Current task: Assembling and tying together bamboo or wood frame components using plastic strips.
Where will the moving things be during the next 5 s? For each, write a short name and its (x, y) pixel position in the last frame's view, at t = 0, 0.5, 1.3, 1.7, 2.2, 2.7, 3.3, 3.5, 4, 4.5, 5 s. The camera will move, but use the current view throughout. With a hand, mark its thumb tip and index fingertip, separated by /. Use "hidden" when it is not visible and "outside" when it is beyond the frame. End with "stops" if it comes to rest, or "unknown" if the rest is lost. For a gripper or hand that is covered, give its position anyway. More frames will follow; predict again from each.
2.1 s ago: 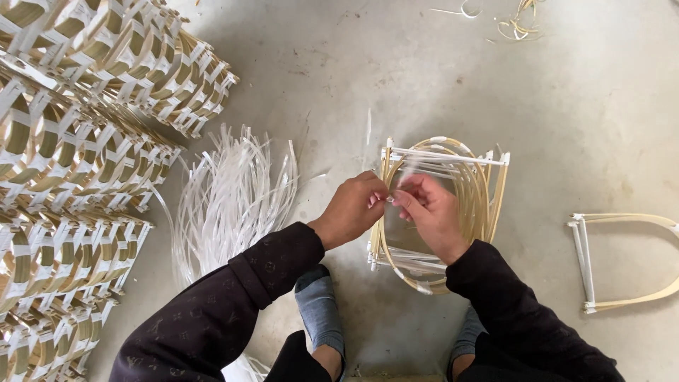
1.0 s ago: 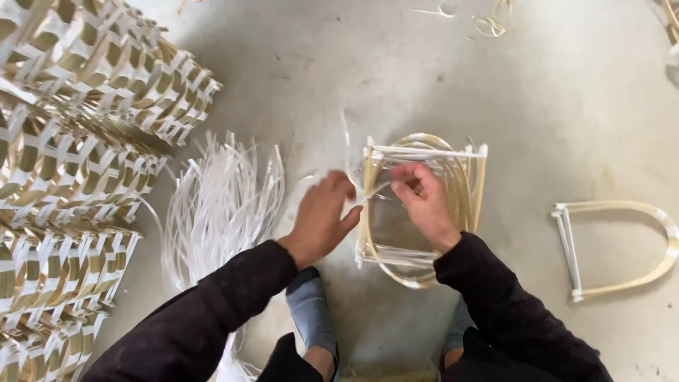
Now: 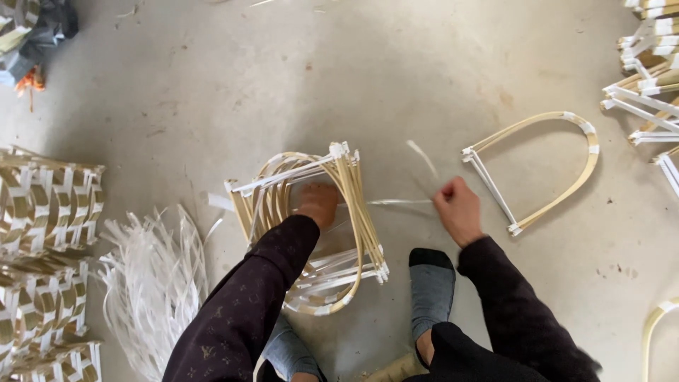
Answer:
white plastic tie strip: (398, 202) (383, 207) (350, 220) (380, 204) (376, 203) (367, 218) (365, 209) (367, 198) (359, 208) (388, 184) (379, 191)
left hand: (326, 206)/(328, 198) (334, 224)/(330, 208) (346, 225)/(344, 235) (381, 261)/(387, 223) (353, 212)/(363, 214) (353, 239)/(370, 232) (344, 229)/(351, 236) (352, 219)/(361, 236) (343, 216)/(338, 240) (388, 193)/(384, 205) (369, 203)/(365, 204)
right hand: (437, 191)/(445, 191) (451, 180)/(436, 168) (430, 187)/(415, 180) (385, 233)/(376, 222) (401, 193)/(389, 169) (375, 220)/(378, 214) (379, 176)/(369, 183) (399, 163)/(386, 169) (373, 151)/(370, 160) (392, 201)/(382, 188) (385, 194)/(377, 194)

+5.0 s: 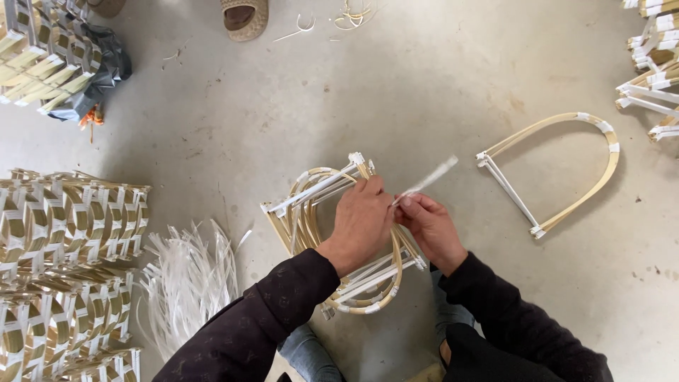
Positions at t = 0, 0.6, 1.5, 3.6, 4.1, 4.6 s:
white plastic tie strip: (401, 198) (388, 209) (380, 204) hidden hidden hidden
left hand: (392, 209)/(388, 211) (382, 210)/(378, 208) (376, 227)/(367, 224) unknown
right hand: (408, 202)/(400, 202) (396, 202)/(390, 202) (392, 192)/(389, 189) unknown

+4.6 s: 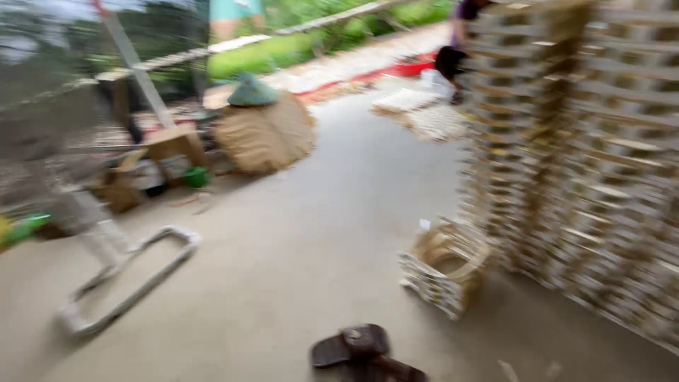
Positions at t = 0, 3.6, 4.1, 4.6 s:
left hand: outside/(477, 377) (532, 308)/(545, 281) unknown
right hand: outside/(614, 351) outside unknown

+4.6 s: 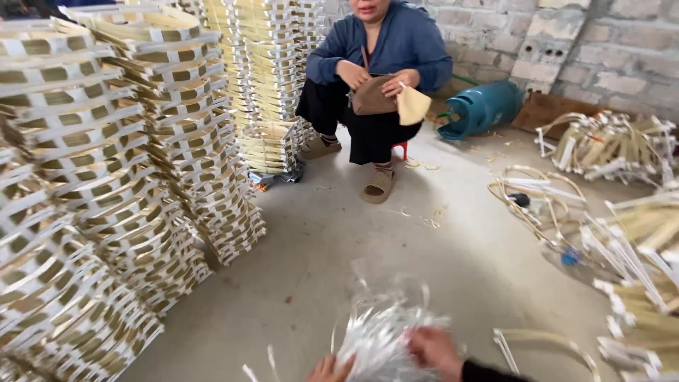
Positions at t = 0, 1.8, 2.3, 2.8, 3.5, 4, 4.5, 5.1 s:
single U-shaped bamboo frame: (546, 358) (546, 358) (546, 358) (546, 358) (546, 358) (571, 346) outside outside
few long white plastic strips: hidden (504, 336) outside outside outside outside outside outside
left hand: (338, 370)/(354, 353) (478, 365)/(480, 362) unknown
right hand: (408, 333)/(408, 341) (531, 326)/(518, 318) unknown

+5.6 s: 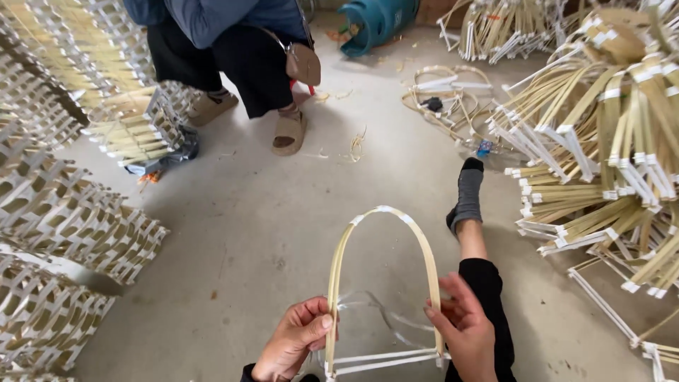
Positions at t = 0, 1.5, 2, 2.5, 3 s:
single U-shaped bamboo frame: (384, 295) (365, 278) (353, 311) (349, 323) (353, 343)
few long white plastic strips: (382, 313) hidden (383, 311) (377, 329) (388, 337)
left hand: (329, 319)/(334, 320) (350, 323)/(362, 323) (329, 331)/(329, 319) (326, 353)/(316, 329) (307, 340)/(319, 319)
right hand: (431, 313)/(451, 277) (391, 322)/(380, 303) (439, 296)/(439, 294) (419, 318)/(419, 296) (398, 351)/(398, 325)

